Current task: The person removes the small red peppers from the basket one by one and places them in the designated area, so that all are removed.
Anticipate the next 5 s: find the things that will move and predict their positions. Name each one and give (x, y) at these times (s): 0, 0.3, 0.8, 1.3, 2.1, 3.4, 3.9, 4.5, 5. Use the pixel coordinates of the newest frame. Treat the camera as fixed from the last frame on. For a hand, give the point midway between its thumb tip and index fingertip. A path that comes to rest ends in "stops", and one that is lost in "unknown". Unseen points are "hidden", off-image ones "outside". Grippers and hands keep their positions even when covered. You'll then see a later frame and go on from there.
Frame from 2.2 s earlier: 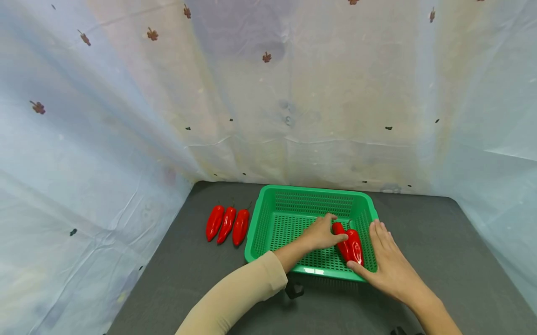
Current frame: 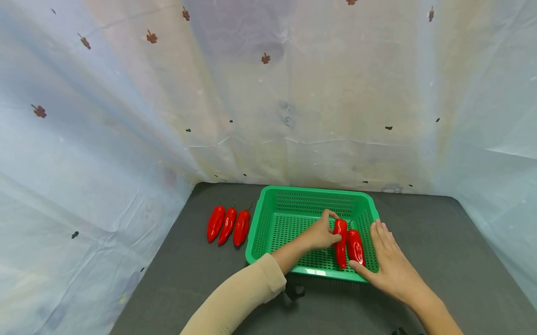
red pepper: (341, 244) (333, 236) (316, 222) (296, 209) (259, 200) (212, 204) (203, 211) (203, 219) (205, 220)
left hand: (337, 229) (330, 221) (312, 207) (290, 194) (250, 184) (205, 190) (196, 199) (197, 208) (199, 209)

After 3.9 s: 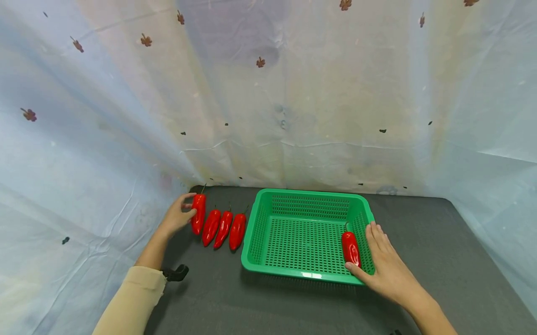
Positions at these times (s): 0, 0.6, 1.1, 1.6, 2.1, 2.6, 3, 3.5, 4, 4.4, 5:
red pepper: (198, 214) (198, 223) stops
left hand: (192, 202) (192, 211) (195, 213) (195, 215) (196, 211) (215, 201) (234, 198) (263, 197) (290, 203) (309, 214) (335, 229)

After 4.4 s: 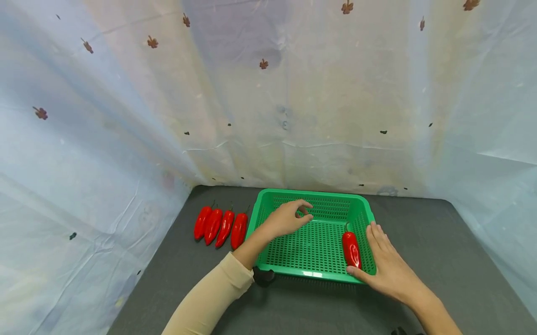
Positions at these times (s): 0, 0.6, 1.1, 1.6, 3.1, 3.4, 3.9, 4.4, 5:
red pepper: (352, 250) (352, 250) (352, 250) (351, 250) (353, 251) (351, 248) (336, 241) (325, 234) (311, 225)
left hand: (310, 213) (336, 229) (344, 234) (348, 238) (352, 243) (351, 240) (338, 230) (328, 223) (312, 213)

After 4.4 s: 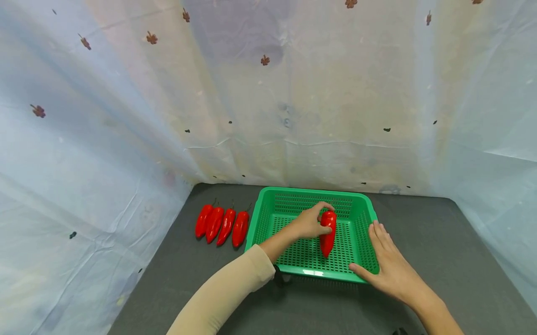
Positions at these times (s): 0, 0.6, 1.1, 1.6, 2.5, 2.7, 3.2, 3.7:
red pepper: (327, 234) (313, 224) (286, 212) (254, 205) (208, 204) (202, 205) (194, 211) (193, 217)
left hand: (330, 222) (313, 212) (283, 200) (251, 192) (202, 192) (196, 194) (188, 203) (188, 207)

